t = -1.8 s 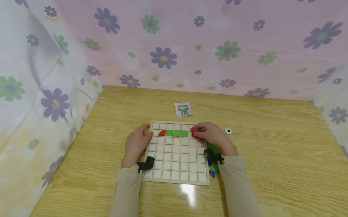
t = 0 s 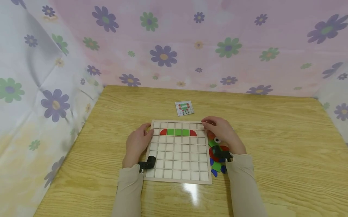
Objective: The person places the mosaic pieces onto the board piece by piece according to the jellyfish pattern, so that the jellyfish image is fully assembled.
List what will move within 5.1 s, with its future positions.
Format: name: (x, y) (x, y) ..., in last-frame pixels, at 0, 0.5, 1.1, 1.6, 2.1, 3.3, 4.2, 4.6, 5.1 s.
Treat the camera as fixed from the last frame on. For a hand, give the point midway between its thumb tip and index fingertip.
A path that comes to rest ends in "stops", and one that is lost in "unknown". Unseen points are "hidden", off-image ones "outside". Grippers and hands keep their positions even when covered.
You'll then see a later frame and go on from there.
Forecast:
orange square tile: (211, 136) (211, 136) (211, 136) (212, 135) (212, 135) (210, 132) (196, 133) (187, 132) (180, 132)
right hand: (206, 123) (219, 122) (222, 132) (216, 135) (216, 136) (212, 131) (198, 130) (189, 129) (181, 130)

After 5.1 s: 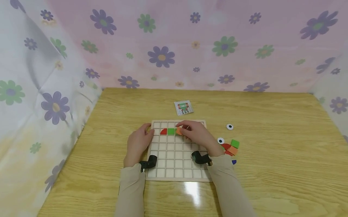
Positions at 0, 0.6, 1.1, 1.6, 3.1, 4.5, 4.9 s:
orange square tile: (179, 131) (165, 135) (162, 137) stops
right hand: (180, 129) (167, 133) (165, 136) (166, 138) (193, 129) (230, 124) (232, 126)

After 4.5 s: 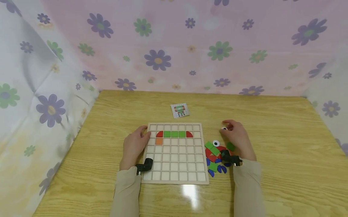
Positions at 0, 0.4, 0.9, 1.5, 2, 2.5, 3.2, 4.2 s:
round white eye piece: (224, 129) (224, 128) (221, 126) (205, 124) (186, 130) (178, 133) (167, 139) (167, 140)
right hand: (225, 126) (227, 129) (225, 126) (207, 122) (188, 128) (180, 131) (170, 138) (170, 142)

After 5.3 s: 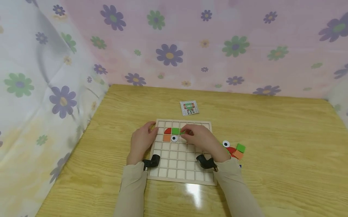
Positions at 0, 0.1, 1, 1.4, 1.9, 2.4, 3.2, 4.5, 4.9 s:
round white eye piece: (226, 143) (226, 143) (226, 143) (226, 143) (226, 142) (226, 140) (208, 136) (192, 140) (191, 139)
right hand: (184, 135) (187, 136) (217, 134) (226, 138) (229, 143) (227, 139) (209, 136) (194, 139) (194, 141)

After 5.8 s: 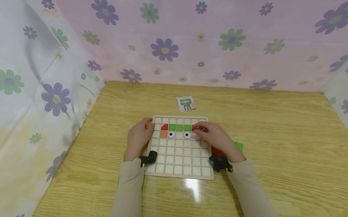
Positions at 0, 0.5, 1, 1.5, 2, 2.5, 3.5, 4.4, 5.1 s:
orange square tile: (235, 152) (235, 152) hidden hidden hidden hidden (234, 152) (234, 150) (217, 140)
right hand: (196, 131) (210, 126) (217, 128) (220, 137) (221, 140) (219, 141) (233, 154) (237, 152) (220, 138)

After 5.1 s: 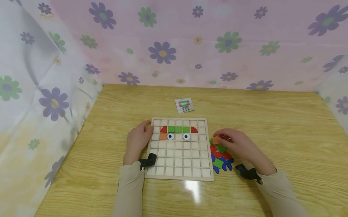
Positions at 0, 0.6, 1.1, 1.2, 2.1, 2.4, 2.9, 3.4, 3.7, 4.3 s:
orange square tile: (216, 140) (199, 137) (195, 137) stops
right hand: (219, 139) (202, 136) (199, 135) (199, 136) (201, 133) (208, 134) (214, 141) (218, 150) stops

